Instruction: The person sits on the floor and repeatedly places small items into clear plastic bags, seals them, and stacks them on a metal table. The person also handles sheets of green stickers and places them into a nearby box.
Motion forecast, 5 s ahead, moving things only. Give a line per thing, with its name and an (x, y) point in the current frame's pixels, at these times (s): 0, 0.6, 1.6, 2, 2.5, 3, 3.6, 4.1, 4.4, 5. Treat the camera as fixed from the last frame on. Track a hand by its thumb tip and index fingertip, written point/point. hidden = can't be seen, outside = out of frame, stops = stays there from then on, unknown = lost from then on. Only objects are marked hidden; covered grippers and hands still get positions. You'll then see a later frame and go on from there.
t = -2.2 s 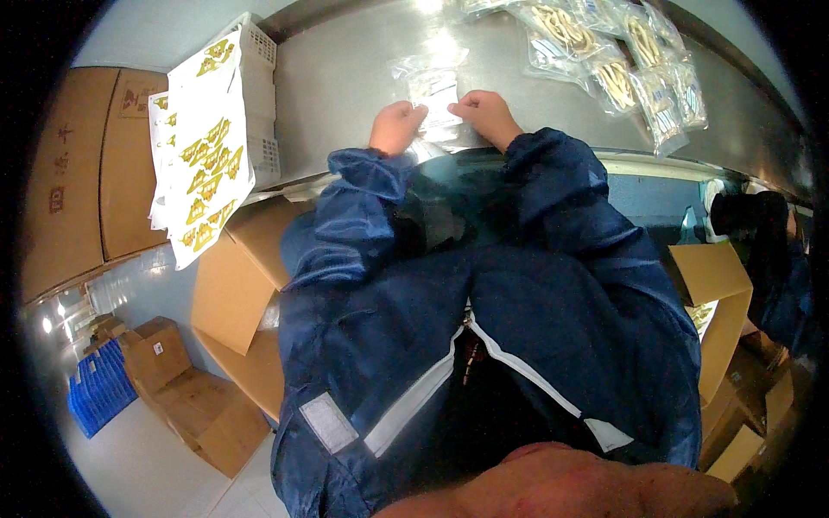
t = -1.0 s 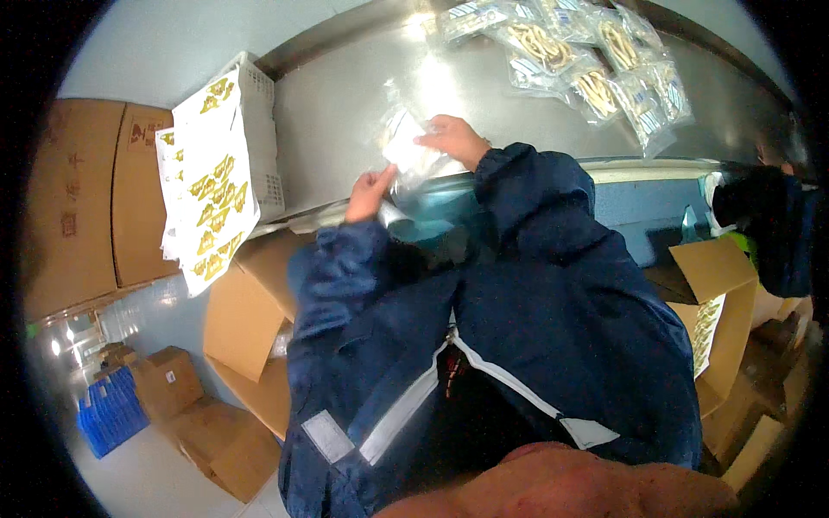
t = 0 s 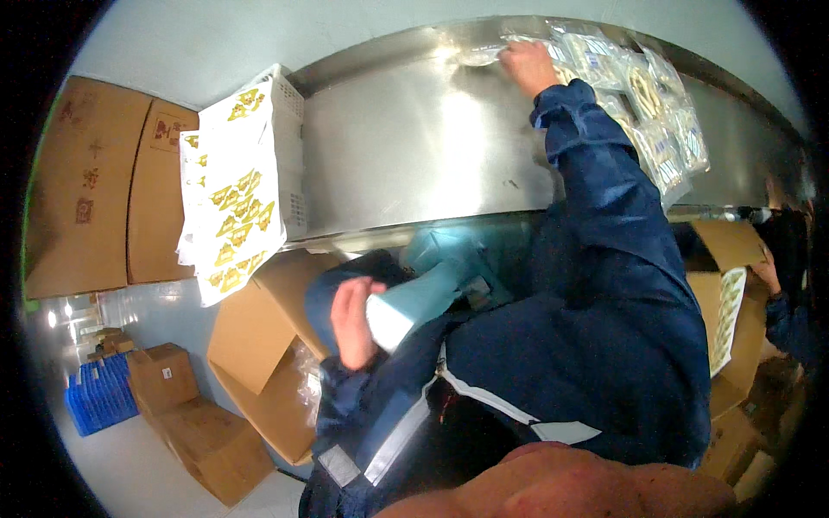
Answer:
clear bag of pale sticks: (490, 54) (439, 182) (439, 182) (439, 182) (437, 172) (421, 215) (289, 379) hidden hidden hidden
clear bag of pale sticks: (562, 70) (562, 70) (562, 70) (562, 70) (562, 70) (562, 70) (592, 92) (457, 165) (444, 174) (462, 169)
blue backing strip with white labels: (412, 300) (429, 283) (435, 277) (429, 273) (447, 236) (429, 281) (408, 318) (457, 281) (422, 274) (435, 280)
white label: hidden hidden (509, 182) (441, 220) (447, 188) (426, 222) hidden hidden hidden hidden
left hand: (359, 286)/(369, 283) (390, 250)/(395, 245) (412, 256)/(416, 242) (420, 220)/(427, 228) (433, 186)/(422, 191) (406, 236)/(414, 236) (340, 315)/(350, 304) (446, 246)/(451, 241) (385, 226)/(364, 212) (402, 239)/(407, 233)
right hand: (511, 60)/(506, 57) (402, 239)/(395, 226) (502, 173)/(511, 173) (447, 228)/(454, 186) (456, 183)/(466, 184) (443, 199)/(443, 180) (578, 100)/(579, 94) (488, 160)/(488, 158) (491, 164)/(489, 162) (414, 223)/(407, 197)

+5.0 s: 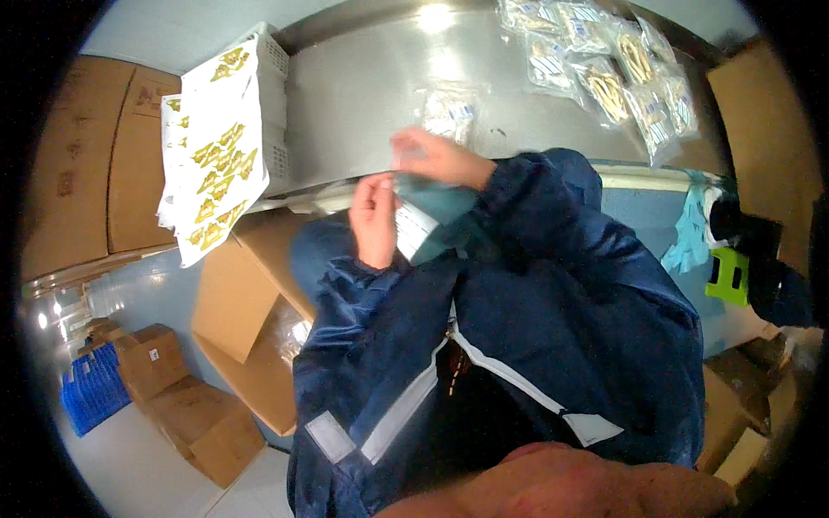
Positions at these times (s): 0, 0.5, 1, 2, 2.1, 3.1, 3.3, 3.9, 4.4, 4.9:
clear bag of pale sticks: (448, 113) (448, 113) (448, 113) (447, 114) (448, 114) (244, 340) (287, 352) hidden hidden hidden
clear bag of pale sticks: (549, 63) (549, 63) (549, 63) (549, 63) (549, 63) (547, 59) (518, 70) (447, 122) (445, 128) (426, 122)
blue backing strip with white labels: (421, 225) (435, 219) (417, 221) (435, 187) (434, 187) (367, 297) (396, 264) (426, 231) (433, 219) (426, 213)
white label: hidden (440, 202) (466, 157) (441, 130) (441, 131) hidden hidden hidden hidden hidden
left hand: (387, 183)/(392, 177) (414, 192)/(418, 196) (396, 201)/(395, 188) (426, 123)/(418, 127) (430, 123)/(416, 127) (293, 305)/(306, 293) (348, 248)/(355, 241) (412, 197)/(406, 195) (431, 180)/(437, 182) (413, 169)/(406, 162)
right hand: (400, 168)/(392, 143) (448, 162)/(451, 131) (486, 144)/(484, 146) (454, 131)/(461, 135) (453, 132)/(461, 136) (545, 79)/(542, 54) (508, 97)/(499, 77) (456, 191)/(441, 162) (463, 182)/(464, 187) (477, 80)/(481, 74)

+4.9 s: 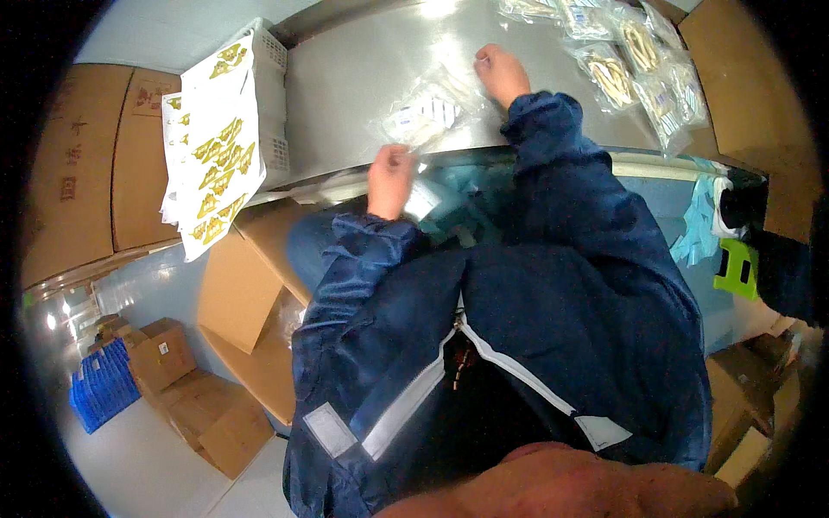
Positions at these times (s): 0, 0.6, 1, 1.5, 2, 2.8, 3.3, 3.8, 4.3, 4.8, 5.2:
clear bag of pale sticks: (427, 110) (424, 100) (422, 97) (422, 97) (422, 97) (432, 102) (262, 277) (300, 339) hidden hidden hidden
clear bag of pale sticks: (607, 78) (607, 78) (607, 78) (607, 78) (607, 78) (607, 78) (607, 78) (573, 71) (444, 111) (433, 111) (433, 111)
blue backing strip with white labels: (429, 202) (432, 214) (442, 198) (438, 205) (418, 208) (433, 178) (385, 264) (411, 252) (439, 230) (457, 207) (432, 214)
white label: hidden hidden (449, 178) (453, 162) (438, 150) (433, 112) hidden hidden hidden hidden hidden
left hand: (415, 158)/(408, 151) (419, 164)/(427, 167) (412, 178)/(416, 183) (411, 178)/(413, 174) (413, 146)/(419, 157) (409, 126)/(389, 136) (298, 284)/(315, 264) (371, 230)/(379, 224) (428, 185)/(434, 183) (421, 184)/(425, 182) (409, 173)/(416, 186)
right hand: (478, 66)/(482, 60) (418, 129)/(414, 101) (445, 164)/(430, 131) (461, 149)/(460, 150) (440, 152)/(443, 126) (442, 111)/(462, 89) (539, 82)/(552, 56) (562, 85)/(563, 83) (476, 110)/(482, 108) (446, 185)/(439, 167) (429, 194)/(439, 183)

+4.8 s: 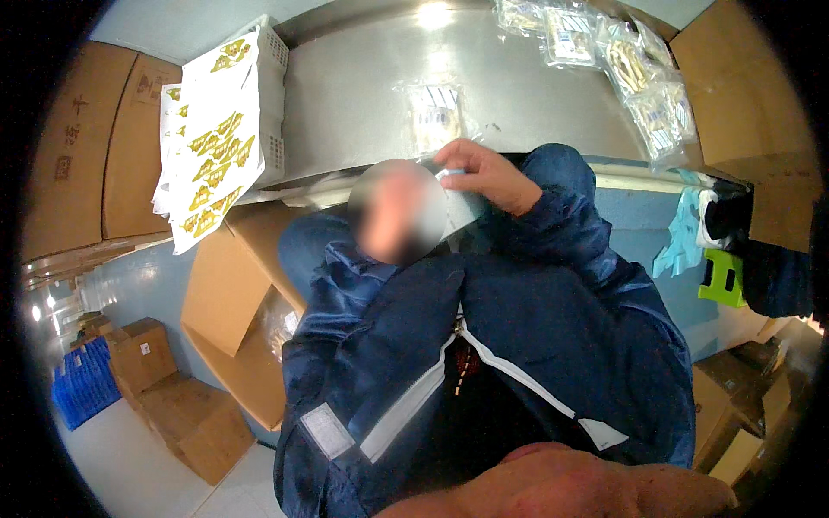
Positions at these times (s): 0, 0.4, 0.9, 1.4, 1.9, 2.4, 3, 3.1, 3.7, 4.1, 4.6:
clear bag of pale sticks: (437, 117) (437, 117) (437, 117) (437, 117) (434, 107) (408, 137) (286, 331) hidden hidden hidden hidden
clear bag of pale sticks: (569, 36) (569, 36) (569, 36) (569, 36) (569, 36) (569, 36) (537, 54) (513, 67) (466, 95) stops
blue backing strip with white labels: (452, 210) (428, 215) (413, 209) (415, 192) (433, 173) (418, 221) (400, 238) (405, 232) (449, 186) (438, 195) (434, 202)
white label: hidden hidden (497, 122) (433, 140) (432, 132) (407, 150) hidden hidden hidden hidden hidden
white label: hidden hidden hidden hidden hidden hidden hidden hidden (448, 165) (442, 177) (490, 128)
left hand: (418, 186)/(422, 185) (407, 174)/(413, 188) (387, 193)/(391, 177) (414, 142)/(416, 152) (415, 125)/(399, 127) (395, 175)/(399, 176) (346, 219)/(351, 214) (371, 192)/(377, 189) (416, 151)/(421, 149) (424, 150)/(432, 155) (431, 150)/(438, 158)
right hand: (443, 187)/(437, 170) (427, 195)/(436, 186) (496, 121)/(499, 123) (447, 136)/(456, 136) (442, 130)/(457, 134) (433, 123)/(427, 106) (514, 110)/(523, 92) (504, 133)/(508, 117) (454, 155)/(445, 118) (437, 164)/(444, 153) (485, 126)/(493, 120)

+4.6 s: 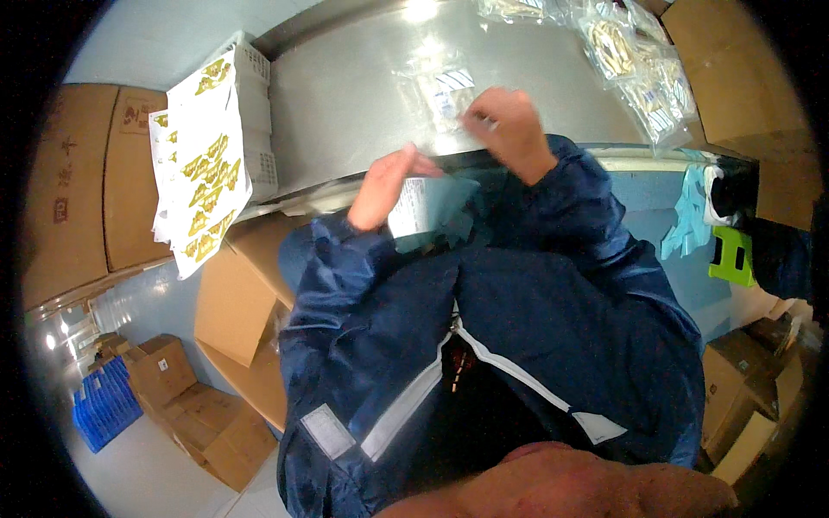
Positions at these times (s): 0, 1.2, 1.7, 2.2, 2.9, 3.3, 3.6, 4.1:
clear bag of pale sticks: (444, 93) (448, 104) (245, 275) (286, 336) hidden hidden hidden hidden
clear bag of pale sticks: (513, 8) (513, 8) outside (451, 80) (447, 94) stops
blue backing strip with white labels: (425, 207) (435, 176) (367, 269) (396, 235) (437, 194) (427, 197) (425, 209) (434, 162)
white label: (474, 126) (446, 115) hidden hidden hidden hidden hidden hidden
white label: hidden hidden hidden hidden (442, 175) (468, 145) (435, 156) (446, 106)
left hand: (416, 154)/(425, 161) (410, 131)/(404, 136) (289, 300)/(277, 298) (341, 218)/(351, 218) (416, 177)/(421, 176) (403, 179)/(404, 161) (409, 150)/(421, 164) (426, 106)/(425, 114)
right hand: (469, 124)/(477, 118) (450, 108)/(457, 90) (480, 12)/outside (457, 128)/(447, 103) (446, 145)/(448, 118) (481, 128)/(481, 132) (449, 151)/(462, 143) (463, 105)/(468, 116)

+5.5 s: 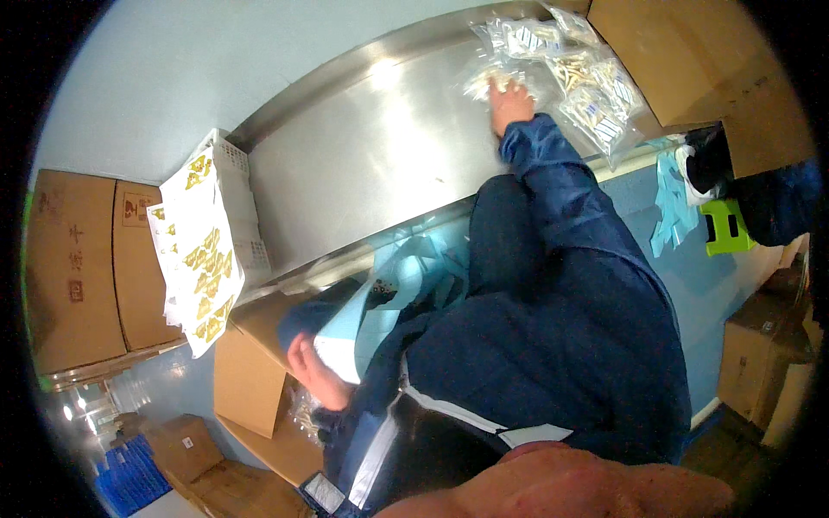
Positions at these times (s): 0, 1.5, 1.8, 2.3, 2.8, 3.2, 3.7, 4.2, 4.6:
clear bag of pale sticks: (499, 83) (369, 225) (380, 285) (388, 190) (377, 188) stops
blue backing strip with white labels: (360, 330) (385, 287) (383, 288) (381, 288) (384, 269) (391, 291) (389, 290) (402, 251) (410, 239)
white label: hidden hidden hidden hidden (382, 250) (388, 276) (428, 174) (398, 192) (403, 187)
left hand: (306, 345)/(307, 336) (364, 256)/(354, 237) (355, 281)/(345, 261) (325, 251)/(331, 245) (349, 246)/(350, 236) (367, 252)/(375, 251) (363, 261)/(376, 250) (384, 204)/(392, 212) (393, 200)/(389, 208)
right hand: (498, 106)/(494, 78) (396, 238)/(383, 212) (409, 253)/(382, 245) (397, 186)/(407, 176) (376, 253)/(365, 224) (378, 260)/(381, 244) (427, 173)/(434, 166) (409, 177)/(415, 172) (409, 178)/(420, 173)

